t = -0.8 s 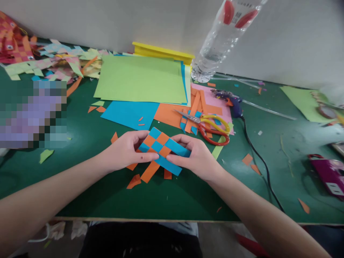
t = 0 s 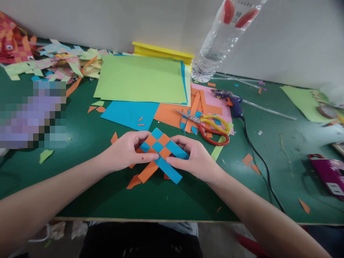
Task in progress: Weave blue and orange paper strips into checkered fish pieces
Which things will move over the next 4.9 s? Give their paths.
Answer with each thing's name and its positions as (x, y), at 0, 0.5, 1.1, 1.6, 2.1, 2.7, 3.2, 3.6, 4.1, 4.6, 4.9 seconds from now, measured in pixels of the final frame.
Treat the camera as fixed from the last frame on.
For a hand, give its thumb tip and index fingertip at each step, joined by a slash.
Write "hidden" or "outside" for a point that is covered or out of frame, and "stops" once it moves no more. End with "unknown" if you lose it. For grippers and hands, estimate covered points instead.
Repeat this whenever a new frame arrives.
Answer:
blue and orange woven paper fish: (158, 148) (159, 149) (156, 145) (157, 147) (157, 146) (159, 146) (162, 145) (161, 147) (155, 147) (149, 139) (149, 138)
left hand: (159, 159)/(159, 149) (161, 160)/(161, 150) (159, 159)/(159, 145) (159, 160)/(161, 147) (160, 159)/(161, 147) (160, 153)/(159, 148) (156, 143)/(158, 140) (156, 144)/(155, 143) (153, 140)/(156, 132) (146, 132)/(147, 124) (145, 130)/(145, 123)
right hand: (164, 161)/(164, 149) (167, 162)/(164, 153) (165, 159)/(166, 149) (164, 160)/(166, 148) (165, 158)/(166, 147) (168, 151)/(169, 140) (171, 144)/(170, 137) (170, 144)/(169, 136) (164, 143)/(160, 139) (161, 138)/(160, 131) (167, 139)/(166, 134)

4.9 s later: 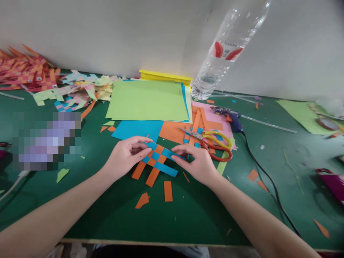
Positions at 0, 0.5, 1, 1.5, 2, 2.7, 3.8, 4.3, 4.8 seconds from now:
blue and orange woven paper fish: (156, 156) (151, 152) (148, 147) (141, 146) (145, 150) (146, 155) (150, 156) (150, 157) (151, 160)
scissors with red and yellow handles: (206, 139) (206, 139) (205, 139) (203, 139) (203, 138) (204, 138) (207, 127) (199, 135) (197, 135)
left hand: (153, 149)/(152, 142) (150, 146)/(148, 140) (146, 143)/(144, 137) (133, 132)/(131, 137) (134, 132)/(141, 125) (146, 149)/(148, 134) (151, 154)/(149, 135) (149, 149)/(146, 134) (151, 151)/(152, 141)
right hand: (173, 157)/(171, 152) (184, 149)/(179, 148) (210, 135)/(212, 136) (207, 142)/(208, 137) (207, 144)/(206, 137) (209, 145)/(207, 138) (210, 138)/(215, 127) (199, 145)/(201, 130) (199, 146)/(199, 132)

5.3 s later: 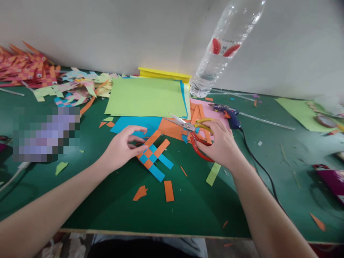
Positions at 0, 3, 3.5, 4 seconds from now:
left hand: (149, 146)/(146, 132) (72, 126)/(47, 116) (73, 129)/(43, 114) (68, 137)/(39, 113)

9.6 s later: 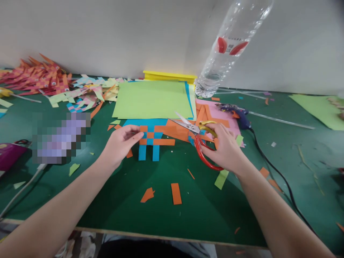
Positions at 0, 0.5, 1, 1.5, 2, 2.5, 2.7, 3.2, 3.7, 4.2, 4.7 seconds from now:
blue and orange woven paper fish: (150, 136) (148, 128) (152, 134) (152, 133) (145, 129) (143, 125) (144, 126) (146, 127) (146, 127) (140, 123) (142, 125)
scissors with red and yellow handles: (198, 132) (196, 135) (196, 137) (196, 138) (203, 132) (194, 142) (193, 142) (192, 143) (192, 142) (194, 141) (189, 150)
left hand: (145, 133)/(143, 132) (141, 128)/(138, 128) (146, 132)/(142, 133) (146, 132)/(142, 133) (139, 127)/(135, 127) (135, 125)/(130, 125) (138, 126)/(133, 125) (139, 128)/(135, 127) (139, 128)/(135, 127) (134, 125)/(129, 125) (136, 126)/(131, 126)
right hand: (199, 144)/(201, 129) (198, 146)/(195, 132) (196, 148)/(193, 136) (197, 147)/(193, 139) (199, 146)/(201, 132) (197, 153)/(194, 140) (197, 154)/(193, 141) (196, 154)/(192, 141) (197, 153)/(192, 144) (197, 151)/(195, 142) (196, 161)/(192, 150)

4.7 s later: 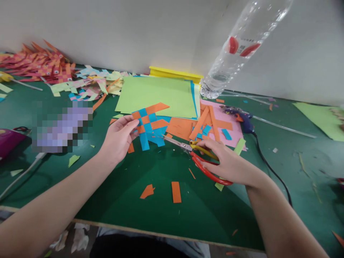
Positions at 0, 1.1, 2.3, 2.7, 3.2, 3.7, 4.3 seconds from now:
blue and orange woven paper fish: (146, 120) (148, 123) (155, 126) (156, 127) (154, 126) (152, 135) (156, 144)
scissors with red and yellow handles: (192, 149) (191, 153) (186, 158) (187, 159) (187, 161) (207, 129) (241, 115)
left hand: (140, 121)/(135, 120) (142, 122)/(137, 123) (148, 127)/(142, 127) (149, 128)/(144, 128) (147, 127)/(142, 127) (149, 128)/(148, 129) (155, 134)/(155, 136)
right hand: (198, 161)/(195, 150) (198, 164)/(193, 154) (194, 171)/(189, 158) (195, 171)/(189, 157) (195, 170)/(189, 158) (207, 143)/(208, 132) (230, 125)/(232, 120)

